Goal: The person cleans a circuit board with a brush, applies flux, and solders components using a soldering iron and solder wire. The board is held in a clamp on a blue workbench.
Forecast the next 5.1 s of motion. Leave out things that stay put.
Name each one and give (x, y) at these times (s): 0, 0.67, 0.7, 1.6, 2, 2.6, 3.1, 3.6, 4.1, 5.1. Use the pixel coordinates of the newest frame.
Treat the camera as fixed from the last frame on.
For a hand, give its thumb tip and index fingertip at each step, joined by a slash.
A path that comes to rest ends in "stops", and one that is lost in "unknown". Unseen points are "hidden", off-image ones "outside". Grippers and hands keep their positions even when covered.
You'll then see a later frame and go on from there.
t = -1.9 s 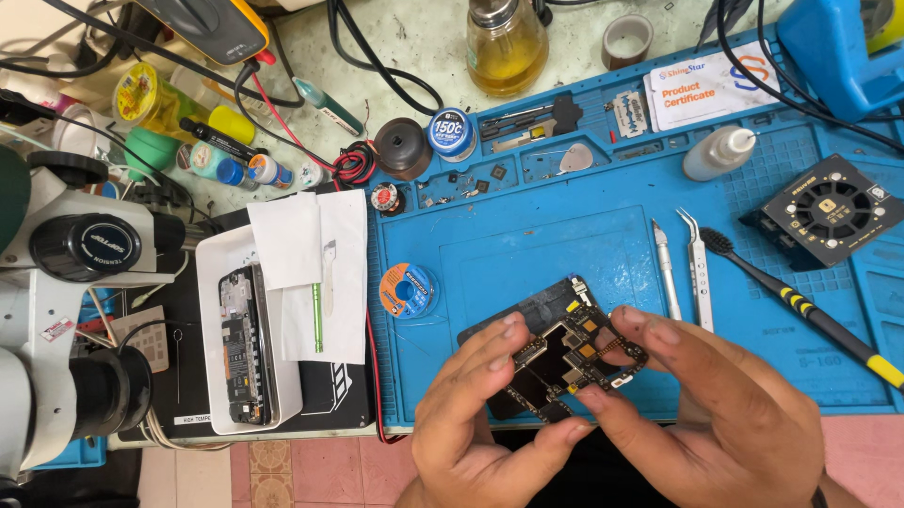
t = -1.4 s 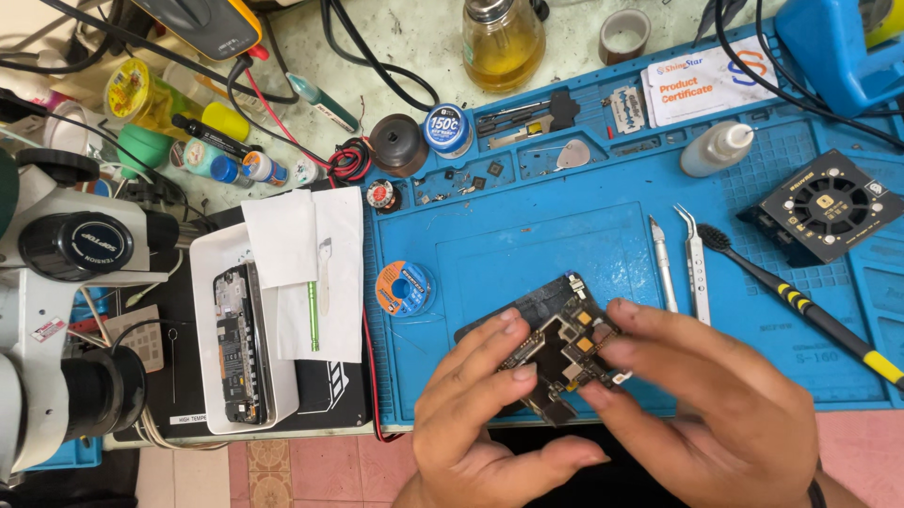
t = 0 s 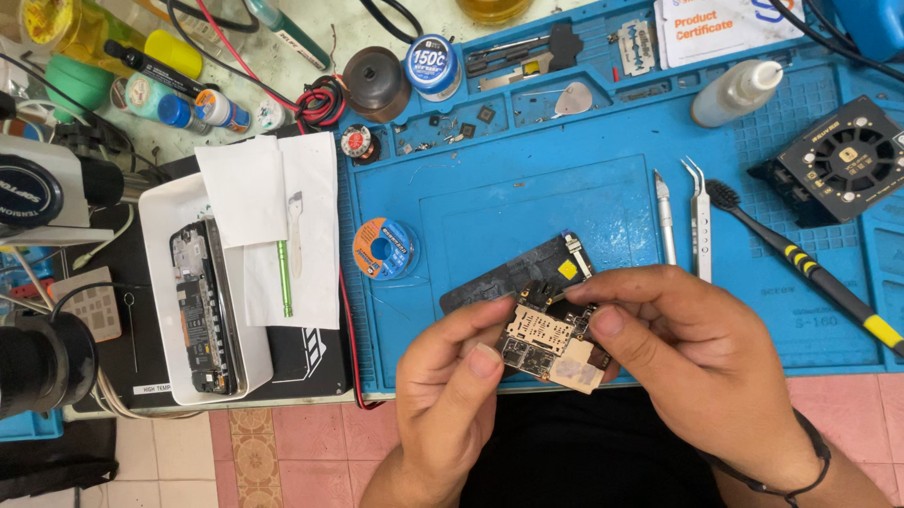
phone circuit board: (554, 346) (561, 352) (561, 352) (555, 353) (557, 352) (553, 344) (573, 358) (575, 354) (589, 388) (588, 357)
left hand: (485, 355)/(500, 302) (509, 367)/(509, 304) (514, 370)/(514, 305) (525, 384)/(496, 360) (525, 384)/(497, 359) (511, 363)/(487, 338) (484, 357)/(506, 298) (514, 365)/(532, 340) (630, 463)/(546, 324) (597, 392)/(537, 286)
right hand: (606, 320)/(582, 297) (609, 326)/(588, 305) (605, 326)/(584, 305) (588, 361)/(642, 342) (596, 372)/(638, 337) (594, 386)/(634, 306) (587, 403)/(621, 296) (581, 391)/(625, 296) (608, 403)/(606, 311) (610, 426)/(606, 310)

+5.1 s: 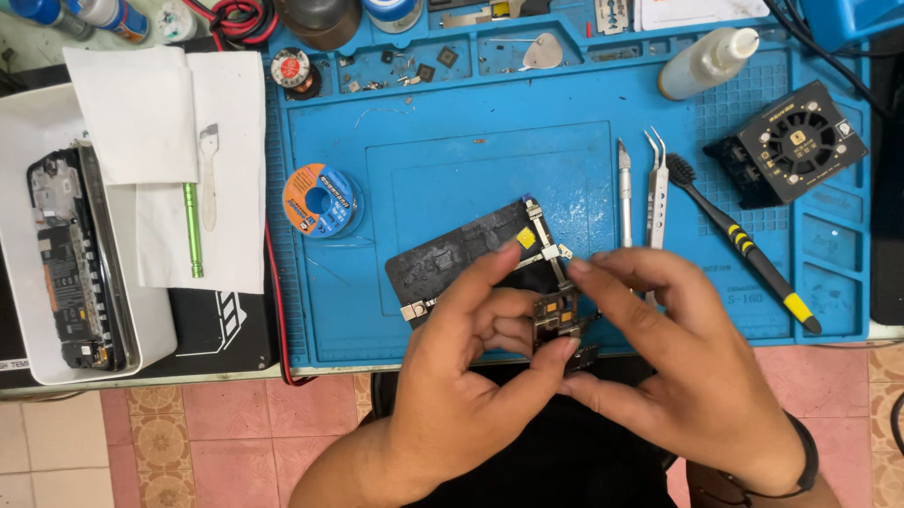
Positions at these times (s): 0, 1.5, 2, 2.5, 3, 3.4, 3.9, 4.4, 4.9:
phone circuit board: (558, 322) (496, 271) (495, 264) (499, 262) stops
black circuit board clamp: (475, 265) (475, 265) (478, 280) (485, 279) stops
left hand: (565, 358)/(510, 245) (456, 329)/(418, 263) (498, 320)/(447, 210) (492, 320)/(443, 208) (491, 321)/(447, 212) (493, 318)/(451, 215) (496, 315)/(450, 218) (494, 315)/(454, 221) (496, 315)/(456, 224)
right hand: (570, 389)/(580, 272) (516, 323)/(473, 227) (520, 319)/(479, 220) (547, 254)/(525, 193) (551, 252)/(530, 197) (571, 266)/(559, 220) (571, 299)/(576, 282) stops

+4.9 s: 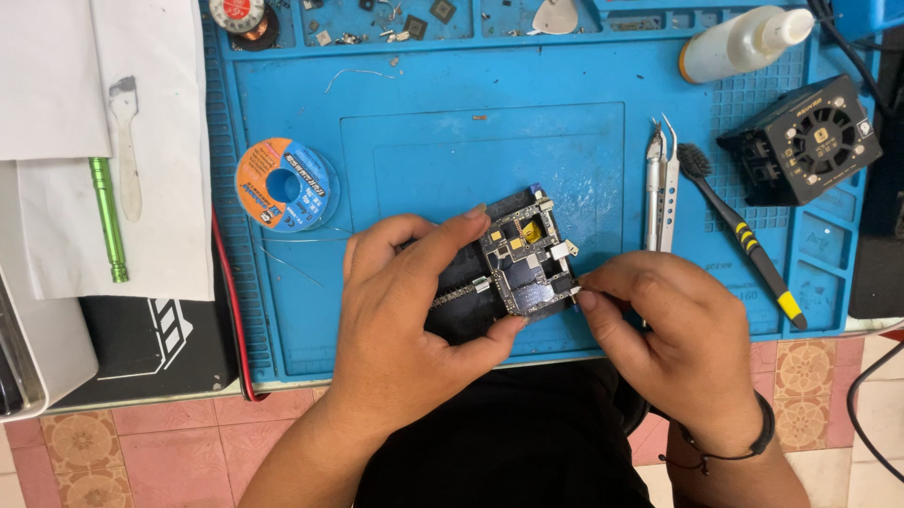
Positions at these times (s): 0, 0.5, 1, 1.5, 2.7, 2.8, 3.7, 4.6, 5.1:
left hand: (511, 321)/(477, 218) (515, 319)/(483, 219) (518, 326)/(492, 224) (443, 349)/(404, 257) (431, 322)/(407, 316) (418, 326)/(406, 319) (434, 319)/(376, 351) (419, 343)/(382, 360) (412, 340)/(373, 367)
right hand: (584, 296)/(596, 283) (578, 311)/(590, 267) (545, 329)/(524, 200) (546, 335)/(522, 209) (544, 333)/(513, 210) (546, 334)/(515, 211) (482, 346)/(455, 326) (440, 334)/(454, 319) (443, 320)/(456, 316)

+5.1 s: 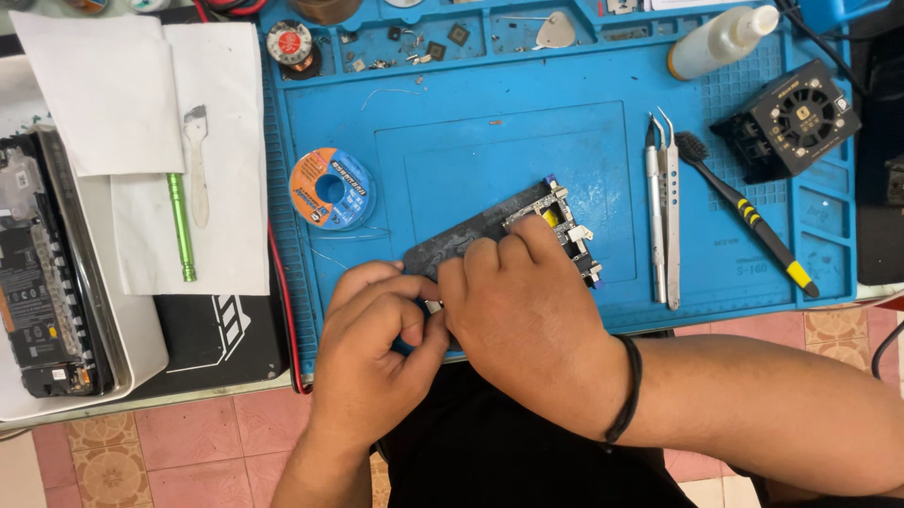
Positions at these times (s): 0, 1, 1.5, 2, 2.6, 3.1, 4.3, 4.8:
phone circuit board: (554, 226) (571, 258) (528, 263) (509, 241) (483, 264) (504, 257) stops
black circuit board clamp: (492, 258) (517, 273) (498, 306) (546, 274) (526, 268) (529, 255) (544, 247) (551, 249)
left hand: (442, 317)/(409, 337) (492, 367)/(463, 276) (526, 382)/(438, 348) (584, 422)/(529, 392) (501, 345)/(441, 274) (511, 341)/(427, 188) (507, 309)/(461, 193) (506, 307)/(467, 197)
right hand: (468, 297)/(481, 292) (514, 394)/(482, 375) (538, 365)/(519, 360) (616, 268)/(584, 241) (584, 258)/(574, 200) (585, 343)/(635, 214) (621, 304)/(655, 271) (619, 300)/(652, 269)

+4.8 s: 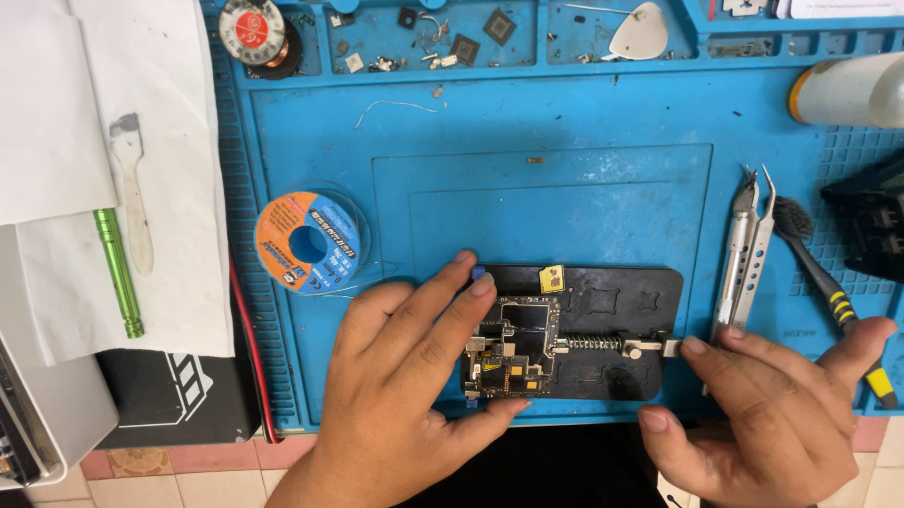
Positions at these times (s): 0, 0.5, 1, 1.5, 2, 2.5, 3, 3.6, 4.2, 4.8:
needle-tip flux bottle: (857, 92) (857, 92) (857, 92) (857, 92) (778, 377) (690, 412) (678, 429) (679, 433) (683, 435) (693, 429)
left hand: (517, 401)/(486, 279) (533, 408)/(489, 297) (545, 391)/(515, 272) (524, 411)/(487, 295) (522, 412)/(491, 294) (521, 409)/(494, 290) (527, 407)/(499, 295) (531, 405)/(500, 294) stops
right hand: (652, 390)/(698, 358) (682, 432)/(731, 374) outside (859, 208)/outside (747, 434)/(790, 358) (641, 430)/(700, 376) (630, 429)/(689, 383) (629, 427)/(687, 393) (634, 426)/(690, 391) (643, 420)/(703, 387)

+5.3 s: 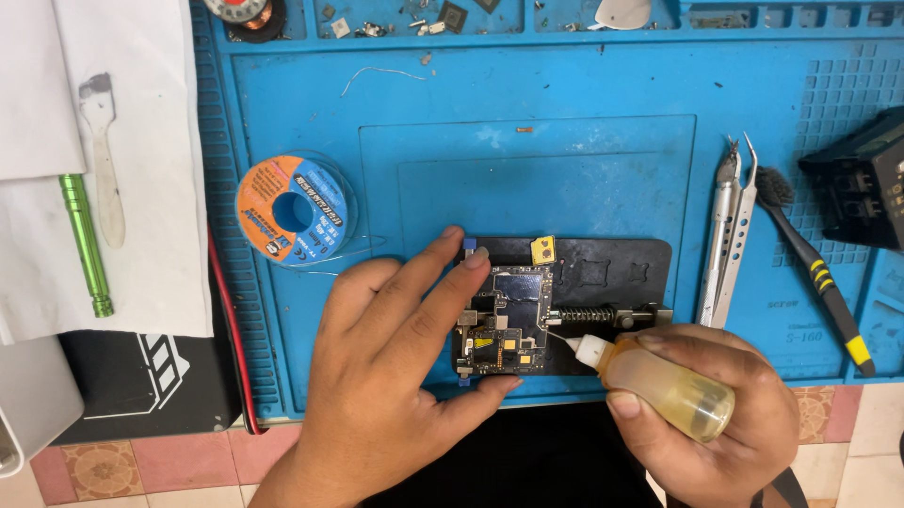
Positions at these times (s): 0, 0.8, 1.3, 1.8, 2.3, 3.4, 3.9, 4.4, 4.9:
needle-tip flux bottle: (660, 387) (657, 374) (655, 368) (657, 365) (660, 357) (658, 349) (645, 351) (626, 357) (611, 356)
left hand: (507, 379)/(476, 258) (503, 381)/(476, 265) (499, 385)/(474, 265) (500, 386)/(474, 265) (501, 384)/(476, 265) (499, 391)/(474, 271) (496, 387)/(472, 269) (496, 394)/(470, 270) (497, 395)/(466, 270)
right hand: (615, 384)/(672, 350) (611, 372)/(658, 333) (613, 361)/(666, 327) (612, 358)/(670, 324) (614, 349)/(668, 316) (614, 342)/(661, 308) (600, 346)/(655, 312) (580, 347)/(636, 312) (567, 350)/(619, 315)

